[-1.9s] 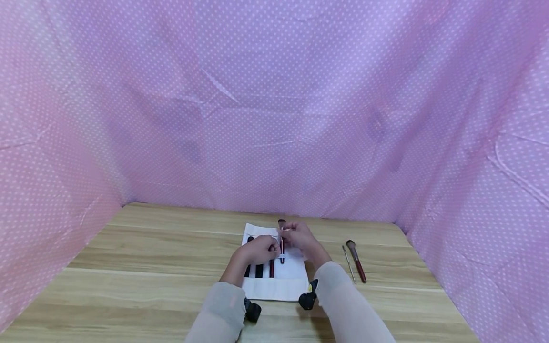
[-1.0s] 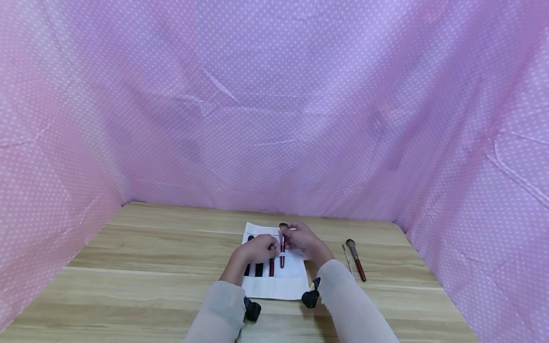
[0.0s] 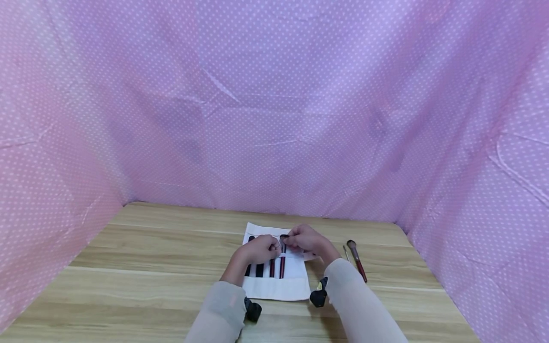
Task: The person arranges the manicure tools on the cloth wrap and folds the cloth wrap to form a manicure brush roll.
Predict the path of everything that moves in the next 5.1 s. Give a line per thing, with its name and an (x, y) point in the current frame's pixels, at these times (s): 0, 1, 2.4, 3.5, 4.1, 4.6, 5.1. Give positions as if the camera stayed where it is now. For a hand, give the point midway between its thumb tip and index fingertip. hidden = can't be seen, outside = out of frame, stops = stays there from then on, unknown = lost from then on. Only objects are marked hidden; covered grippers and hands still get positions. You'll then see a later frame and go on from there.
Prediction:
thin metal cuticle pusher: (348, 259) (348, 259) (348, 259) (339, 262) (329, 242) (311, 232) (301, 232)
left hand: (275, 257) (275, 257) (275, 257) (275, 257) (279, 252) (286, 257) unknown
right hand: (284, 246) (298, 239) (339, 256) (331, 256) (324, 230) (308, 218) (300, 218)

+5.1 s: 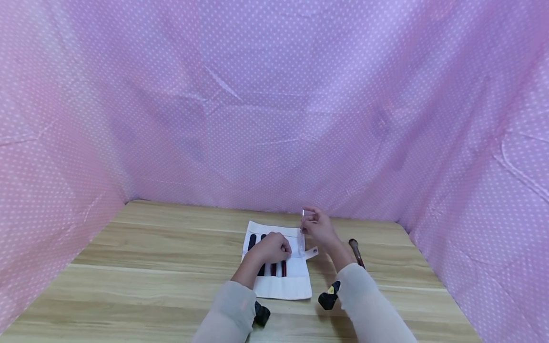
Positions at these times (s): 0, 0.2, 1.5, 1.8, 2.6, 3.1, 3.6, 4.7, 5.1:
thin metal cuticle pusher: (303, 232) (298, 232) (292, 245) (292, 247) (292, 257) (292, 260) stops
red-handled brush: (358, 256) (358, 256) (358, 256) (358, 256) (358, 256) (358, 256) (358, 256) (358, 256) (366, 268)
right hand: (302, 217) (299, 218) (291, 233) (292, 236) (293, 240) (294, 247) (302, 241) (361, 251) (353, 254)

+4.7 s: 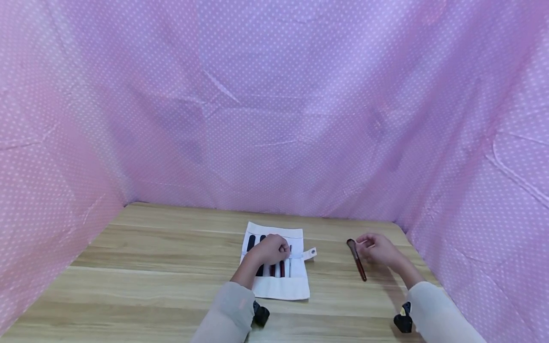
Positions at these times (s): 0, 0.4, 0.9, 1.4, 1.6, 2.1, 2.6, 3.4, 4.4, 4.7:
red-handled brush: (357, 260) (357, 260) (355, 259) (348, 247) (341, 243) (327, 238) (313, 228) (301, 230) (299, 240) (299, 243)
right hand: (358, 251) (350, 254) (347, 255) (341, 244) (335, 239) (320, 231) (308, 221) (301, 221) (297, 232) (298, 234)

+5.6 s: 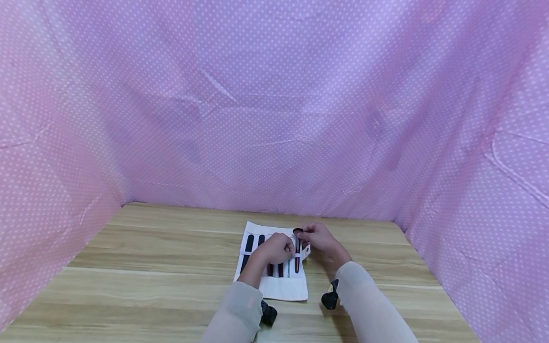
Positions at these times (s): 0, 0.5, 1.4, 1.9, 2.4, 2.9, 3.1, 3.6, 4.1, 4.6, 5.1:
left hand: (291, 259) (292, 259) (292, 259) (292, 255) (280, 246) (274, 250) (271, 250) (265, 251) (260, 255) (254, 267) (250, 270)
right hand: (297, 238) (297, 244) (298, 246) (305, 238) (309, 235) (286, 263) (280, 279) (275, 294) (283, 293) (298, 289) (293, 286)

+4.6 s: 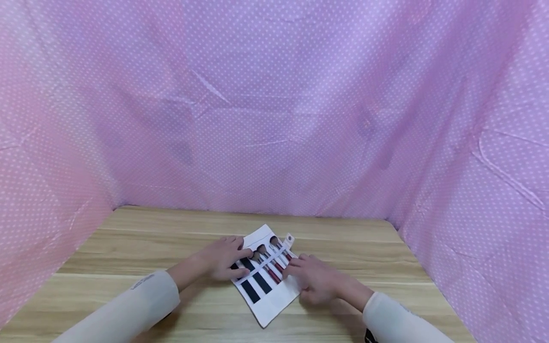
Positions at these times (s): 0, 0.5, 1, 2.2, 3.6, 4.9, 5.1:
white cloth wrap: (268, 272) (265, 273) (268, 276) (273, 277) (277, 278) (277, 267) (277, 266)
left hand: (248, 268) (244, 271) (243, 284) (252, 295) (244, 294) (241, 271) (240, 270)
right hand: (292, 288) (287, 286) (285, 289) (295, 284) (304, 303) (309, 273) (311, 274)

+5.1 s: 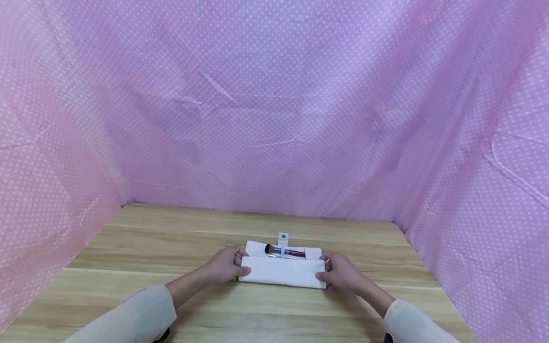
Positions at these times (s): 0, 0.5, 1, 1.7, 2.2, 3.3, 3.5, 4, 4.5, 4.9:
white cloth wrap: (282, 267) (283, 267) (284, 267) (284, 266) (282, 259) (283, 254) stops
left hand: (246, 270) (247, 267) (254, 274) (259, 279) (260, 258) (257, 248) (262, 248) (273, 248) stops
right hand: (316, 275) (318, 273) (310, 273) (306, 281) (304, 262) (304, 253) (302, 252) (291, 250) stops

